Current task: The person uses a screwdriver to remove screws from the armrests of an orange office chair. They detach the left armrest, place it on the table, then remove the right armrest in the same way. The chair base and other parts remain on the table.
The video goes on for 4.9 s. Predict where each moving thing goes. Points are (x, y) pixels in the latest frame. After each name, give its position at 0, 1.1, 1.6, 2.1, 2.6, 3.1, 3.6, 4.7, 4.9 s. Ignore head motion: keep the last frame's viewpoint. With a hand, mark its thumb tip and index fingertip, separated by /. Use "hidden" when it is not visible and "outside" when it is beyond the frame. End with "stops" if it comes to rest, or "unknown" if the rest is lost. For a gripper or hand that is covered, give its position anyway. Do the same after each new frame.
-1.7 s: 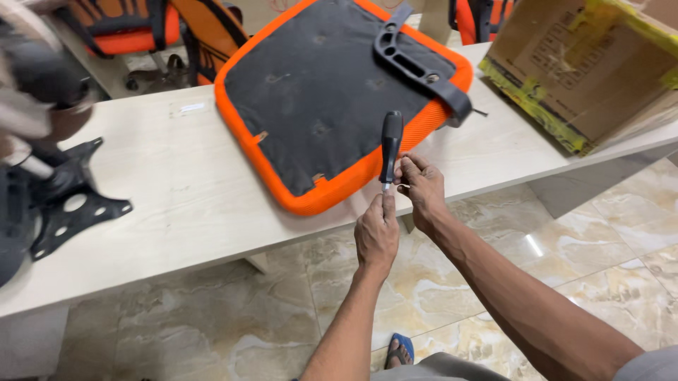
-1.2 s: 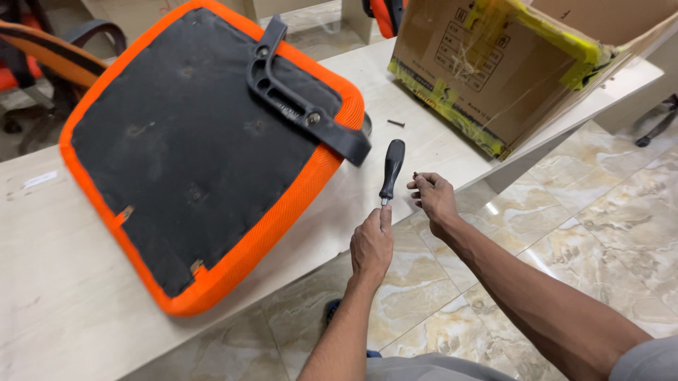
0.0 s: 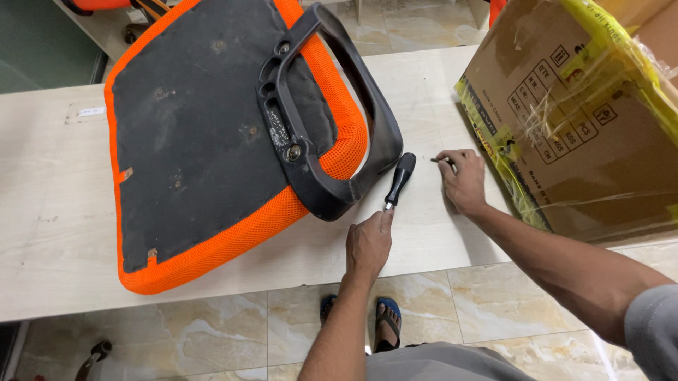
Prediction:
black-handled screwdriver: (392, 199) (396, 157) (353, 201) (317, 224) (206, 93) (92, 95) (33, 119) (25, 139) (26, 137)
orange chair seat with black armrest: (222, 138) (232, 138) (198, 140) (181, 137) (176, 133) stops
small dark screw: (453, 166) (474, 176) stops
left hand: (391, 212)/(387, 228) (318, 221)/(324, 208) (206, 218)/(231, 208) (144, 226)/(177, 232) (143, 174)/(158, 162) (162, 188)/(178, 172) (154, 193)/(171, 178) (166, 192)/(185, 182) (171, 190)/(189, 183)
right hand: (440, 164)/(439, 160) (384, 133)/(381, 133) (336, 166)/(338, 182) (299, 197)/(307, 201) (188, 51)/(195, 54) (52, 60)/(76, 44) outside/(23, 82) (4, 127)/(4, 129) (6, 129)/(12, 129)

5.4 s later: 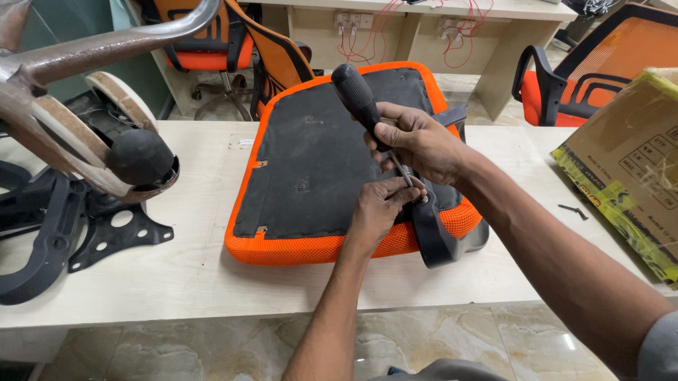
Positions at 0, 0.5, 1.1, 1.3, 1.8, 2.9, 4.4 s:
black-handled screwdriver: (378, 132) (369, 140) (372, 139) (378, 137) (377, 134) (374, 137) (392, 119)
left hand: (420, 192)/(424, 188) (425, 194)/(425, 194) (422, 187)/(423, 188) (421, 188)/(422, 189) (409, 193)/(414, 191) (417, 192)/(420, 195) (421, 170)/(422, 172)
right hand: (375, 124)/(365, 127) (365, 137)/(353, 139) (372, 131)/(351, 134) (376, 122)/(360, 130) (364, 108)/(380, 143) (342, 109)/(347, 92) (383, 76)/(373, 94)

